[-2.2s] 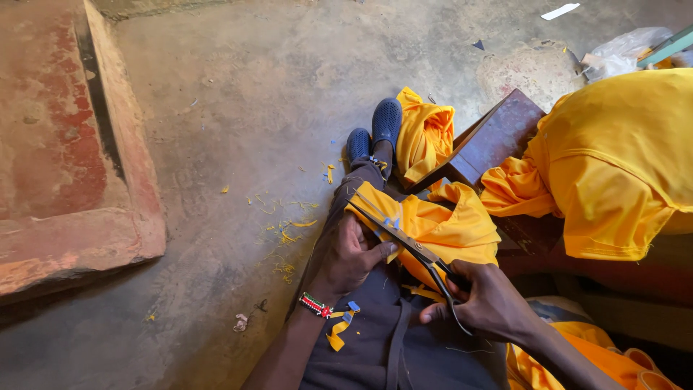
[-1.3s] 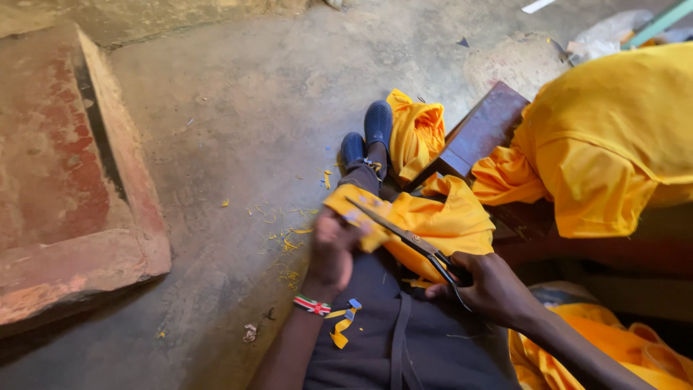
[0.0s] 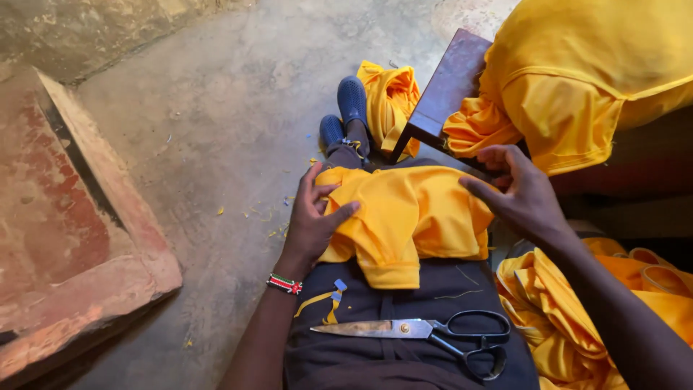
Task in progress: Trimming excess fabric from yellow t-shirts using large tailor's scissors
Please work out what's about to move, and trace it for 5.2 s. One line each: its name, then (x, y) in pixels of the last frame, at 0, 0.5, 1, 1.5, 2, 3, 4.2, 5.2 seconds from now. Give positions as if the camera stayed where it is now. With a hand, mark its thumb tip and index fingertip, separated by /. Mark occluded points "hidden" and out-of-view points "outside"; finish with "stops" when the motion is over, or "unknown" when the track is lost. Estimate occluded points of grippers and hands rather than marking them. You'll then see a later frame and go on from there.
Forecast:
yellow t-shirt with blue stripes: (403, 217) (412, 233) (389, 266) (383, 263) (351, 229) (401, 173) (434, 214) (381, 246)
left hand: (354, 206)/(312, 166) (310, 188)/(323, 176) (341, 255)/(330, 217) (340, 281)/(344, 265) (432, 215)/(427, 228) (432, 282)/(454, 267) (276, 170)/(285, 159) (319, 229)/(321, 228)
right hand: (462, 185)/(478, 156) (489, 202)/(475, 193) (464, 222)/(456, 208) (485, 216)/(473, 215) (337, 266)/(344, 265) (292, 267)/(301, 268) (269, 259)/(288, 275) (434, 224)/(422, 212)

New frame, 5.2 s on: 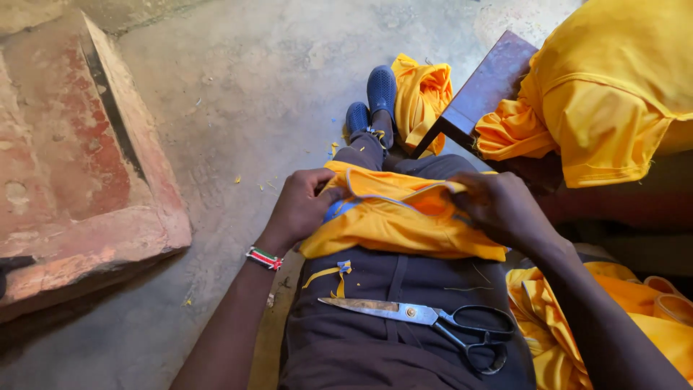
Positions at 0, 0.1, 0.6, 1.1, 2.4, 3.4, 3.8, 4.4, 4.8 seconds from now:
yellow t-shirt with blue stripes: (401, 219) (399, 215) (452, 143) (529, 237) (581, 366) (575, 336) (556, 311) stops
yellow t-shirt with pale stripes: (415, 112) (415, 112) (415, 112) (415, 112) (415, 112) (415, 112) (415, 112) (415, 112) (397, 44)
left hand: (342, 193)/(344, 192) (340, 172)/(343, 184) (381, 42)/(386, 35) (388, 163)/(387, 163) (378, 171)/(378, 169) (383, 169)/(383, 166) (393, 149)/(391, 149) (406, 126)/(406, 127) (410, 136)/(410, 136)
right hand: (458, 203)/(447, 190) (476, 190)/(459, 179) (639, 76)/(653, 78) (629, 243)/(606, 202) (654, 334)/outside (657, 337)/outside (577, 255)/(595, 247) (404, 101)/(435, 88) (420, 95)/(423, 107)

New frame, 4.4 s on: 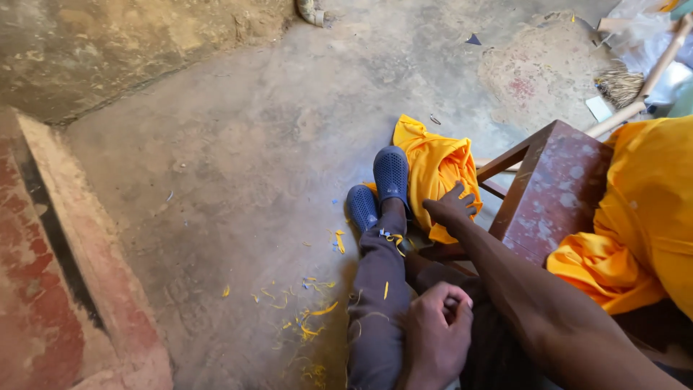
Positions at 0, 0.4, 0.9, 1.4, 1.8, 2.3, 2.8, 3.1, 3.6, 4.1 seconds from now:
yellow t-shirt with pale stripes: (433, 184) (432, 180) (446, 198) outside outside outside outside outside outside outside
left hand: (465, 307)/(465, 308) (468, 309)/(467, 310) (445, 332)/(445, 334) (440, 385)/(439, 372) outside outside outside outside outside outside
right hand: (428, 205)/(462, 183) (444, 191)/(449, 202) (497, 121)/(492, 121) unknown

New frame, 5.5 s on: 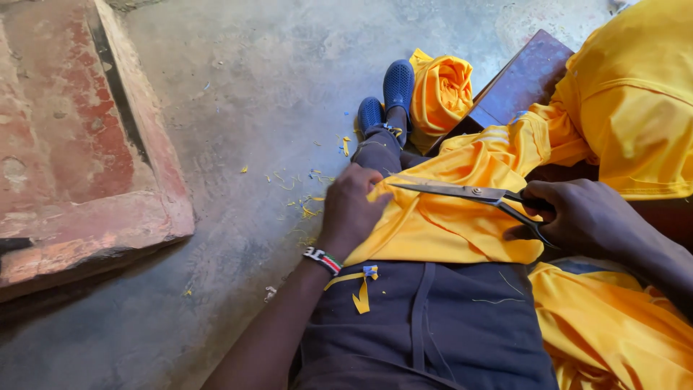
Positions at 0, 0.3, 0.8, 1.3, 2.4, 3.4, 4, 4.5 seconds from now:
large tailor's scissors: (485, 195) (488, 196) (460, 191) (462, 128) (494, 213) (475, 231) (493, 232) (503, 242)
yellow t-shirt with pale stripes: (460, 206) (465, 205) (457, 206) (448, 217) (451, 198) (448, 193) (458, 197) (463, 202)
left hand: (387, 197)/(379, 186) (376, 188)/(378, 193) (374, 181)/(377, 183) (340, 200)/(319, 190) (381, 222)/(376, 211) (371, 211)/(369, 210) (359, 212)/(367, 200) (359, 204)/(361, 205)
right hand: (527, 231)/(546, 215) (529, 229)/(550, 219) (502, 220)/(518, 205) (470, 184)/(494, 161) (509, 256)/(533, 241) (527, 263)/(536, 254) (528, 275)/(546, 248) (529, 285)/(558, 266)

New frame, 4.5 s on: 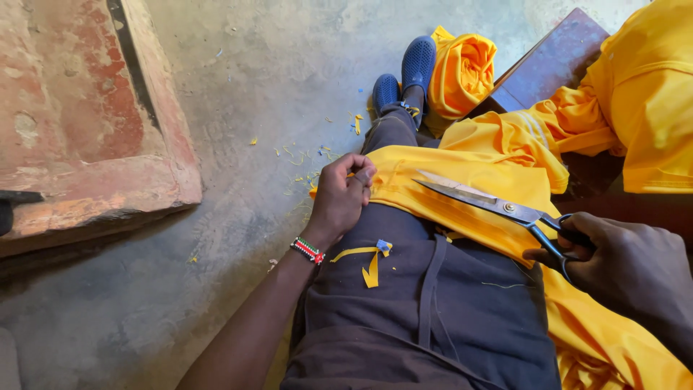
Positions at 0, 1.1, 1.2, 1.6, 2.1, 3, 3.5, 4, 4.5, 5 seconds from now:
large tailor's scissors: (518, 212) (454, 186) (447, 182) (438, 183) (453, 184) (383, 174) (368, 170) (383, 139) (429, 89) (610, 67)
yellow t-shirt with pale stripes: (476, 179) (466, 166) (465, 163) (467, 160) (453, 160) (427, 155) (448, 146) (459, 144) (472, 144) (500, 146)
small yellow fabric scrap: hidden hidden hidden hidden (283, 178) (287, 178) (243, 170) (291, 177) stops
left hand: (370, 173)/(373, 175) (367, 166)/(367, 166) (367, 165)/(367, 163) (345, 160)/(348, 158) (261, 176)/(261, 176) (257, 181)/(258, 177) (240, 187)/(186, 166) (336, 180)/(333, 163) (362, 137)/(367, 119) (402, 125)/(411, 105)
right hand: (538, 263)/(570, 246) (489, 230)/(507, 203) (476, 230)/(504, 201) (480, 219)/(494, 208) (506, 226)/(505, 199) (404, 215)/(430, 176) (417, 205)/(423, 188) (401, 196)/(419, 178) (430, 154)/(436, 144) (573, 133)/(582, 137)

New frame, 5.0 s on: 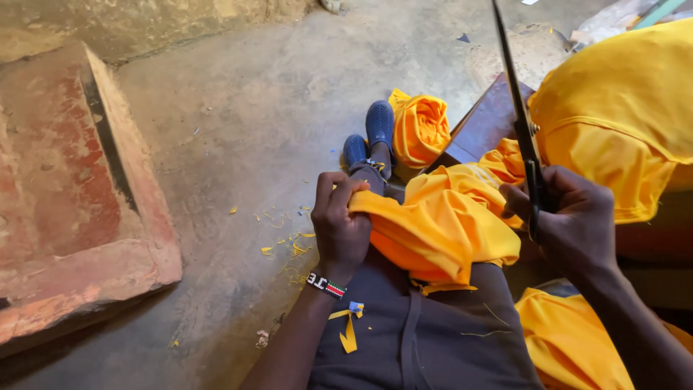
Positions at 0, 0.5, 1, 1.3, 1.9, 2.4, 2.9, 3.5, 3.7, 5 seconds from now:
large tailor's scissors: (526, 141) (434, 178) (657, 120) outside (483, 216) (505, 264) (538, 322) (517, 311) (518, 313) (507, 299)
yellow t-shirt with pale stripes: (444, 222) (476, 194) (474, 198) (502, 206) (428, 212) (430, 217) (440, 216) (438, 214) (433, 214) (437, 204)
left hand: (361, 201)/(365, 185) (416, 187)/(428, 179) (334, 178)/(344, 158) (321, 141)/(333, 121) (468, 259)/(479, 264) (459, 278)/(447, 247) (461, 295)/(431, 231) (457, 299)/(436, 242) (456, 304)/(440, 250) (467, 303)/(453, 271)
right hand: (509, 196)/(517, 198) (434, 219)/(455, 211) (629, 215)/(635, 174) (605, 245)/(618, 214) (481, 277)/(496, 270) (509, 325)/(529, 318) outside/(583, 382) outside/(576, 367) outside/(574, 369) (516, 386)/(559, 350)

